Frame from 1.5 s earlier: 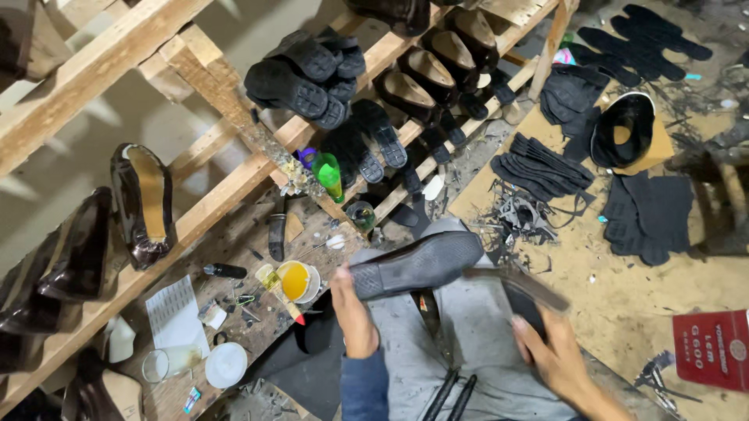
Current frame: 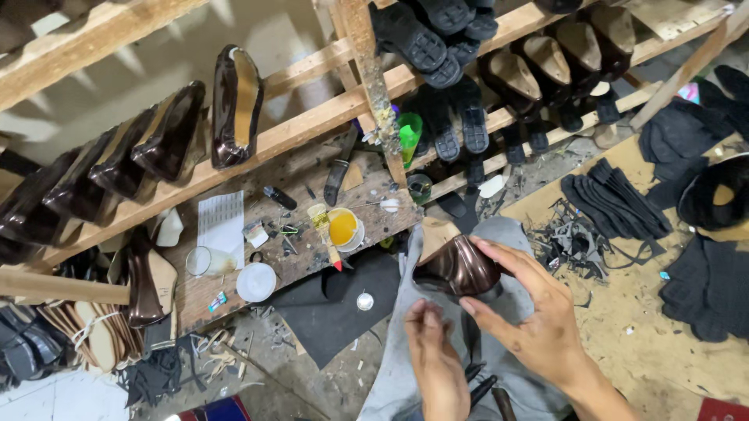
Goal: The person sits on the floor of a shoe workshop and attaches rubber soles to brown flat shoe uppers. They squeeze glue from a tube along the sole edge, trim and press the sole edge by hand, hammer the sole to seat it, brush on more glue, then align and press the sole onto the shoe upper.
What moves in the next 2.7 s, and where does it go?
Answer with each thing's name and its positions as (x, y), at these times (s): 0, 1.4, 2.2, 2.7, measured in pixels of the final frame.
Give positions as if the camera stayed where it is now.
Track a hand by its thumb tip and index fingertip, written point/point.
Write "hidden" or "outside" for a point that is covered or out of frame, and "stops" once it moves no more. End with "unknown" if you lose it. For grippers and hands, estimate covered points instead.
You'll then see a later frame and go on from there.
brown flat shoe with black sole on a wooden last: (454, 262) (478, 309) (489, 333) (496, 311)
left hand: (420, 307)/(415, 287) (372, 242)/(445, 196) (474, 323)/(492, 257) (384, 271)/(429, 207)
right hand: (466, 301)/(482, 242) (484, 388)/(531, 341) (519, 362)/(528, 325) (515, 355)/(499, 299)

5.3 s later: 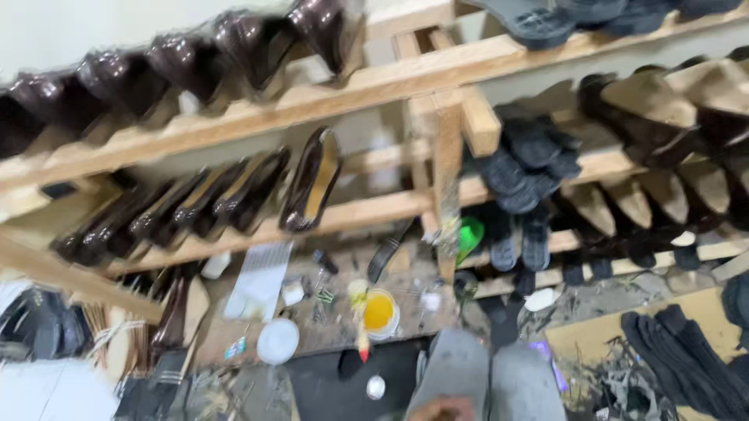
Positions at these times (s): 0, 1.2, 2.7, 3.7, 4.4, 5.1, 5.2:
glossy brown shoe upper with tan underside: (181, 310) (169, 305) outside (438, 377) (444, 370) (446, 382) (446, 385)
black rubber sole with grid pattern: (535, 240) (535, 240) (535, 240) (535, 240) (536, 246) (567, 284) (567, 311)
right hand: (586, 376)/(586, 365) (475, 401)/(475, 382) (532, 418)/(531, 370) (524, 275)/(523, 268) (512, 218)/(527, 195) (576, 295)/(570, 269) (588, 320)/(578, 296)

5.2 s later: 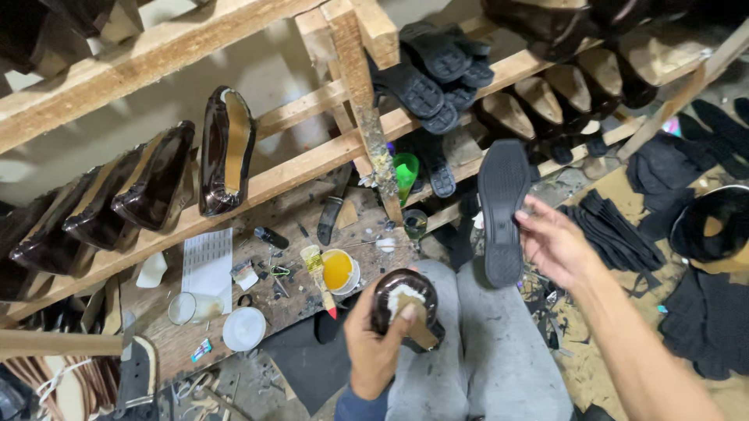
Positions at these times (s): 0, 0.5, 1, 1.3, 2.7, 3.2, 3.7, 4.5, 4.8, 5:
glossy brown shoe upper with tan underside: (408, 308) (425, 335) (418, 328) (410, 331) hidden hidden hidden (423, 341) (415, 345) (410, 342)
black rubber sole with grid pattern: (503, 213) (534, 252) (516, 261) (520, 251) hidden hidden (538, 259) (527, 356) (585, 269) (578, 252)
left hand: (410, 306)/(397, 277) (428, 331)/(415, 298) (416, 316)/(404, 286) (408, 323)/(394, 293) unknown
right hand: (520, 213)/(508, 195) (595, 244)/(512, 235) (563, 245)/(492, 233) (521, 235)/(486, 236) (437, 231)/(435, 229) (444, 221)/(450, 211) (533, 244)/(535, 243) (544, 352)/(541, 318) (612, 253)/(618, 256) (623, 228)/(619, 235)

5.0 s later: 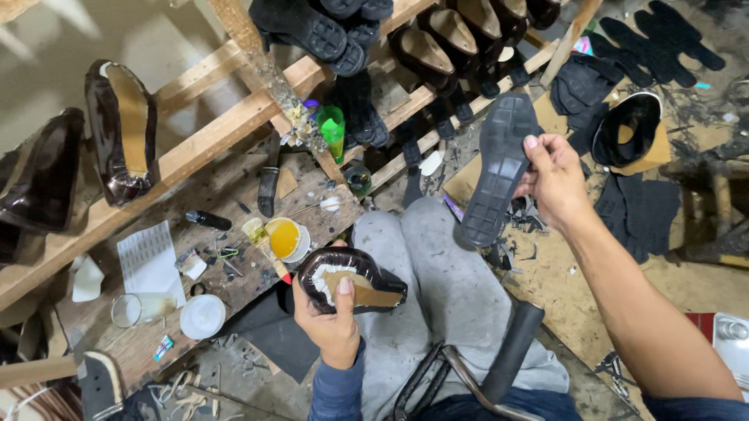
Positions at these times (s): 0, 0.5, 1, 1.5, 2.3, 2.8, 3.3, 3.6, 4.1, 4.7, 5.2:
glossy brown shoe upper with tan underside: (350, 282) (347, 278) (346, 283) (343, 273) (339, 257) (340, 264) (334, 287) (340, 289) stops
black rubber sole with grid pattern: (499, 171) (457, 166) (343, 105) stops
black rubber sole with textured tread: hidden hidden hidden hidden (507, 202) (441, 233) (372, 284) (363, 289) stops
right hand: (531, 139)/(529, 147) (486, 120)/(474, 134) (399, 57)/(393, 66) (430, 109)/(432, 103) (505, 196)/(496, 194) (453, 236)/(446, 211) (372, 267)/(369, 268) (373, 267)/(371, 267) (375, 265)/(374, 265) (377, 263)/(376, 265) (375, 270)/(380, 275)

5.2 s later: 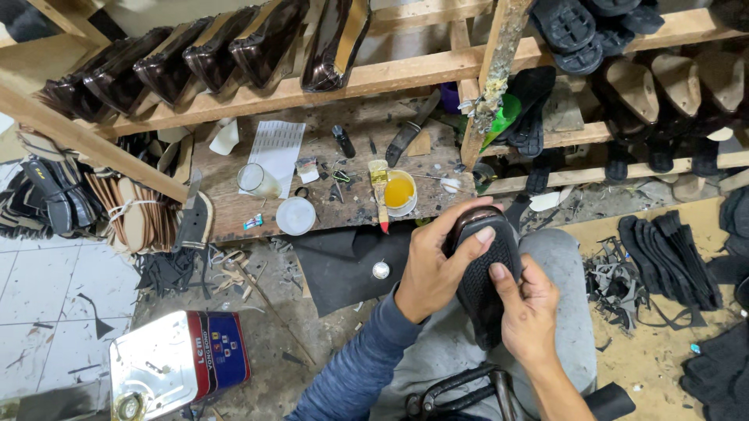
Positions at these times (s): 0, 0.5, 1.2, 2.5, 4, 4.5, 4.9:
glossy brown shoe upper with tan underside: (483, 271) (478, 275) (453, 268) (459, 231) (447, 247) (521, 248) (526, 324)
black rubber sole with textured tread: (488, 281) (481, 286) (457, 278) (462, 227) (446, 244) (522, 261) (533, 354)
left hand: (485, 233)/(488, 200) (487, 237)/(485, 209) (450, 228)/(457, 209) (431, 152)/(439, 148) (448, 236)/(426, 191) (482, 254)/(447, 224) (498, 387)/(482, 357)
right hand: (495, 268)/(494, 275) (484, 276)/(487, 282) (465, 270)/(472, 286) (472, 222)/(465, 238) (457, 251)/(471, 275) (574, 299)/(572, 277) (551, 332)/(585, 306)

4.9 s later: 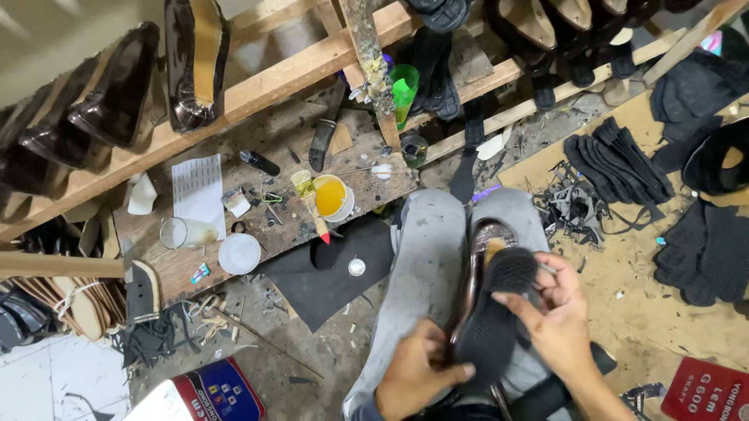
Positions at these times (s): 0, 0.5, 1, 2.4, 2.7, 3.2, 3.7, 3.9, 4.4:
glossy brown shoe upper with tan underside: (482, 292) (478, 302) (476, 292) (480, 341) (485, 256) (474, 250) (480, 249) (461, 246) (438, 250)
black rubber sole with textured tread: (494, 322) (479, 318) (477, 302) (481, 367) (499, 282) (477, 277) (485, 275) (468, 270) (434, 268)
left hand: (470, 365)/(450, 338) (472, 295)/(461, 272) (467, 286)/(455, 264) (499, 331)/(478, 263) (503, 296)/(476, 233) (491, 292)/(480, 237) (490, 283)/(478, 246) (457, 273)/(443, 238) (417, 271)/(389, 238)
right hand: (504, 295)/(529, 259) (489, 306)/(506, 268) (484, 289)/(501, 255) (496, 355)/(536, 253) (497, 289)/(528, 242) (486, 279)/(499, 261) (484, 275)/(518, 245) (459, 279)/(497, 212) (436, 270)/(445, 253)

